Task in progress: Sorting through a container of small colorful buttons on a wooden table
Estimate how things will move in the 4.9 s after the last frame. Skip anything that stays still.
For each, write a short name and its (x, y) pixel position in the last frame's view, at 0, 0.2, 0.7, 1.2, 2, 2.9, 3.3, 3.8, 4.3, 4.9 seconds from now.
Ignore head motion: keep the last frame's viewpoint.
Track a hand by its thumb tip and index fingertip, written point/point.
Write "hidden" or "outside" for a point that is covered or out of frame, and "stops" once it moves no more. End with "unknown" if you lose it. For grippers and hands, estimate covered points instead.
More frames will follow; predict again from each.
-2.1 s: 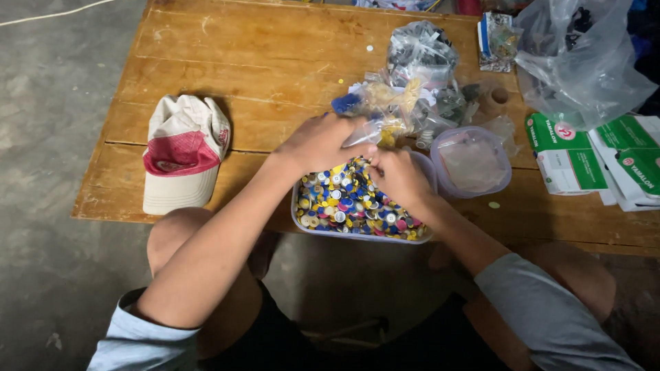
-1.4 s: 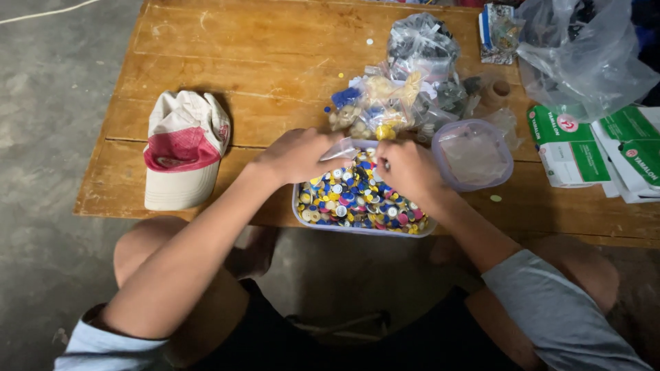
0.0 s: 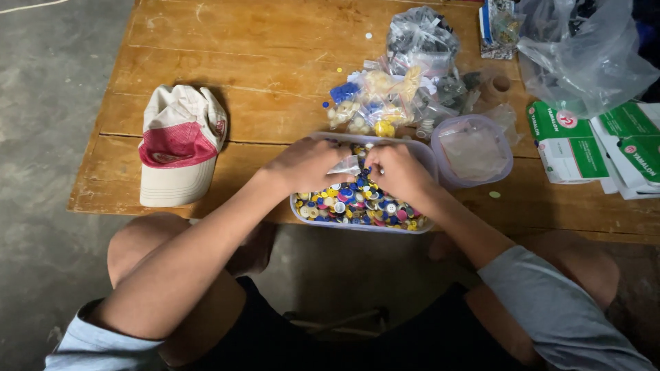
small clear plastic bag with yellow buttons: (344, 167) (340, 165) (339, 174) (342, 174) (338, 162) (344, 164) (345, 164) (339, 161) (345, 148) (340, 163)
left hand: (350, 174)/(347, 161) (341, 172)/(345, 163) (337, 188)/(343, 168) (339, 183)/(346, 169) (335, 170)/(340, 163) (334, 162)/(339, 161) (334, 163)/(338, 160) (330, 162)/(336, 162) (347, 160)/(353, 153) (336, 169)/(342, 169)
right hand: (373, 168)/(366, 167) (373, 174)/(364, 172) (368, 194)/(366, 193) (358, 178)/(356, 177) (363, 169)/(357, 161) (355, 167)/(352, 164) (355, 165)/(353, 158) stops

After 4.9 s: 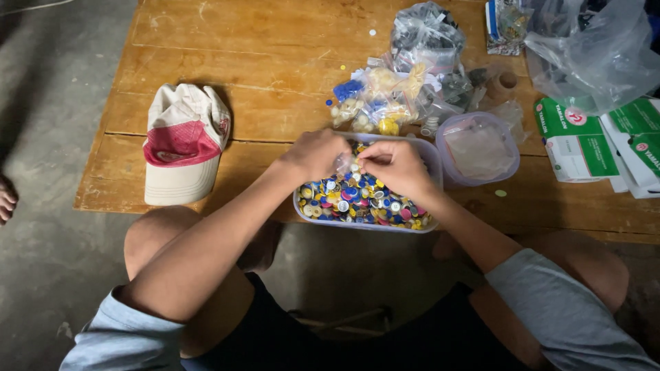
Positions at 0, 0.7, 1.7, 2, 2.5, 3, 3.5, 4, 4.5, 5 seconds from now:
small clear plastic bag with yellow buttons: (343, 163) (348, 139) (358, 142) (369, 151) (407, 169) (364, 156) (341, 146) (370, 163) (363, 169) (362, 167)
left hand: (339, 169)/(345, 168) (358, 159)/(360, 141) (383, 164)/(366, 146) (365, 181)/(357, 164) (342, 185)/(342, 175) (359, 168)/(363, 161) (339, 158)/(352, 138) (371, 153)/(376, 148) (371, 170)/(367, 153) (374, 184)/(372, 153)
right hand: (361, 166)/(356, 156) (365, 158)/(362, 149) (366, 146)/(364, 123) (397, 147)/(397, 119) (421, 174)/(420, 143) (416, 153)/(411, 135) (381, 188)/(376, 180) (377, 186)/(375, 183) (378, 183)/(376, 177) (392, 166)/(392, 152)

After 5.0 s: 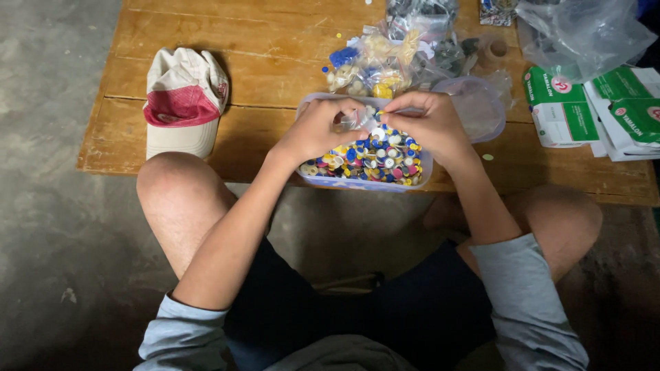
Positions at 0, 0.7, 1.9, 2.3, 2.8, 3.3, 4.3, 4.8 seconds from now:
small clear plastic bag with yellow buttons: (357, 121) (357, 123) (354, 122) (338, 101) (334, 90) (338, 97) (351, 113) (351, 109)
left hand: (368, 136)/(367, 108) (367, 140)/(370, 113) (368, 136)/(373, 111) (349, 92)/(345, 84) (321, 71)/(336, 68) (346, 106)/(343, 109) (361, 126)/(356, 104) (361, 116)/(355, 98)
right hand: (385, 121)/(385, 107) (381, 125)/(380, 105) (377, 118)/(374, 107) (377, 138)/(373, 132) (353, 158)/(352, 149) (363, 141)/(361, 136) (374, 106)/(374, 99) (376, 108)/(368, 95)

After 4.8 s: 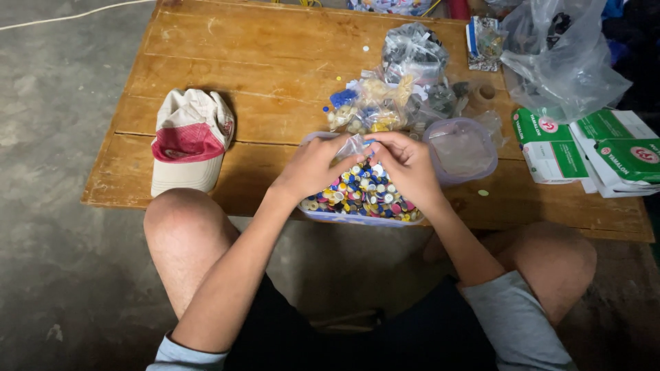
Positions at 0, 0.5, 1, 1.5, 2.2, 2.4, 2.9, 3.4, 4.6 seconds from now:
small clear plastic bag with yellow buttons: (351, 148) (350, 150) (354, 153) (344, 143) (329, 128) (321, 124) (314, 129) (337, 160) (340, 163)
left hand: (360, 156)/(354, 138) (361, 158)/(355, 139) (365, 162)/(362, 146) (350, 150)/(348, 153) (350, 128)/(341, 140) (333, 116)/(335, 133) (314, 122)/(326, 128) (338, 162)/(341, 146) (349, 160)/(345, 156)
right hand: (375, 148)/(367, 137) (382, 142)/(367, 136) (383, 144)/(367, 143) (383, 163)/(378, 157) (326, 197)/(331, 193) (352, 187)/(355, 181) (312, 196)/(321, 155) (361, 179)/(358, 159) (347, 196)/(352, 189)

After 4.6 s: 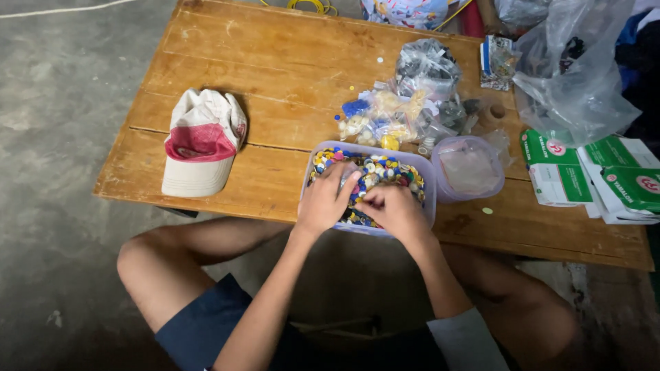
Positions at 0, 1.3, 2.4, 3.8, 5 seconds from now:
small clear plastic bag with yellow buttons: (350, 175) (352, 181) (356, 189) (356, 183) (345, 178)
left hand: (360, 174)/(355, 169) (363, 181)/(356, 176) (368, 202)/(357, 179) (368, 191)/(354, 174) (353, 175)/(347, 174)
right hand: (354, 207)/(359, 200) (360, 193)/(363, 185) (392, 173)/(387, 186) (385, 185)/(377, 170) (361, 199)/(376, 177)

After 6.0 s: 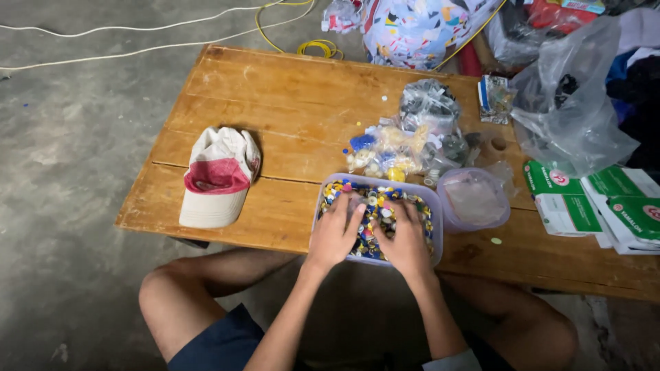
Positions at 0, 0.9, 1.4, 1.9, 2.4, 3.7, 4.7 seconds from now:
small clear plastic bag with yellow buttons: (356, 204) (357, 203) (353, 204) (364, 201) (375, 208) (344, 195) (355, 194)
left hand: (363, 206)/(358, 199) (363, 206)/(360, 203) (367, 208)/(357, 195) (358, 192)/(365, 201) (376, 209)/(369, 200) (348, 194)/(335, 181) (362, 197)/(350, 197)
right hand: (373, 221)/(385, 202) (376, 225)/(373, 215) (398, 220)/(415, 208) (366, 220)/(371, 205) (385, 229)/(387, 219) (391, 222)/(398, 204) (370, 198)/(369, 190)

